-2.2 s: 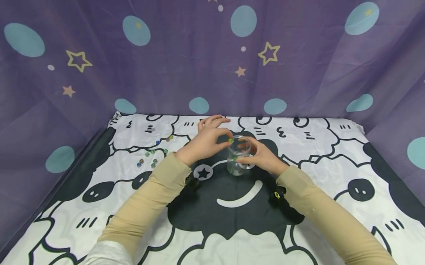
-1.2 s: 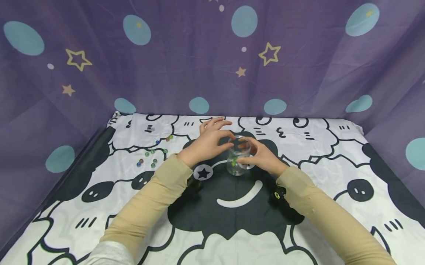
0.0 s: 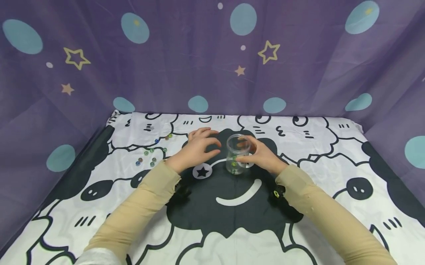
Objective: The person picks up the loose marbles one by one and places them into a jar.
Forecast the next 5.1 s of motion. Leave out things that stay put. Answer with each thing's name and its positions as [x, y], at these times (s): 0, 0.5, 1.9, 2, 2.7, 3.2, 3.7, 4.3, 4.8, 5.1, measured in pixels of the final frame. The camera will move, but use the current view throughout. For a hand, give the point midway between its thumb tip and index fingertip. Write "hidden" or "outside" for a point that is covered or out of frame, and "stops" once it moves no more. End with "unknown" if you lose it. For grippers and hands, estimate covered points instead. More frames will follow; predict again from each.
left hand: [215, 150] [196, 156] [160, 157] [157, 158] [148, 161] [148, 163] [147, 165] [146, 169] stops

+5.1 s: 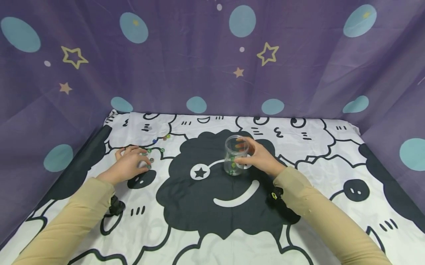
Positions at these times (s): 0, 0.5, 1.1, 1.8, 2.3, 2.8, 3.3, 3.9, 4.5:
teal glass marble: [149, 166] [149, 166] [147, 164] [152, 160] [156, 158] [162, 156] [171, 154] [183, 152] [196, 146]
left hand: [144, 170] [144, 168] [142, 166] [146, 162] [151, 160] [157, 159] unknown

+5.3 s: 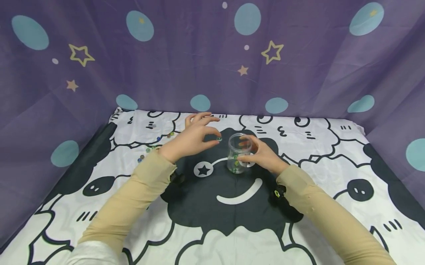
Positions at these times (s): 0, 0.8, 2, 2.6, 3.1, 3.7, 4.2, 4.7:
teal glass marble: [219, 139] [233, 139] hidden hidden hidden hidden hidden hidden
left hand: [215, 142] [228, 142] [223, 144] [220, 150] [211, 153] [199, 153] [189, 152] [180, 149]

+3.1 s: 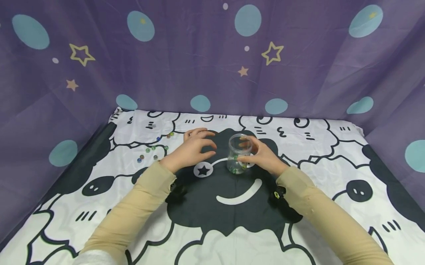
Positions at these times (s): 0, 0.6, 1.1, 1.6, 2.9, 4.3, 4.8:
left hand: [211, 153] [199, 153] [189, 152] [180, 149] [160, 148] [153, 157] [152, 158]

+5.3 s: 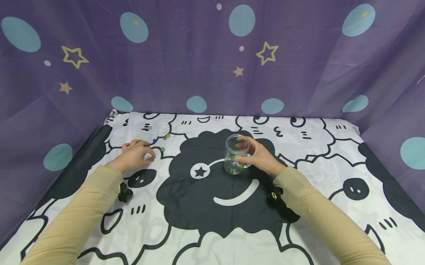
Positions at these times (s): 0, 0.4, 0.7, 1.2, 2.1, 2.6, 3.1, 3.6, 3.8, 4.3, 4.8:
brownish glass marble: [152, 159] [152, 159] [152, 159] [152, 159] [152, 160] [152, 160] [152, 158] [151, 155] [152, 154] [153, 153] [159, 152]
left hand: [147, 162] [147, 162] [147, 162] [147, 162] [147, 162] [147, 161] [147, 160] [147, 158] [147, 157] [148, 155] [153, 154]

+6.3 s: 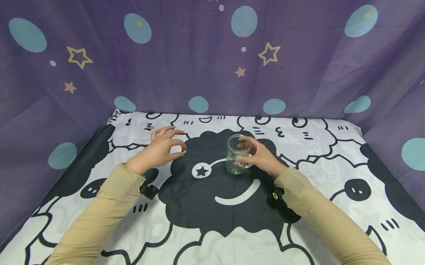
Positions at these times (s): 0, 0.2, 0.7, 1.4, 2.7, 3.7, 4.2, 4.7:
brownish glass marble: [184, 152] [187, 151] [197, 148] [211, 143] [232, 139] hidden hidden hidden
left hand: [179, 153] [182, 153] [193, 151] [207, 145] [228, 141] [223, 143] [217, 149] [211, 154]

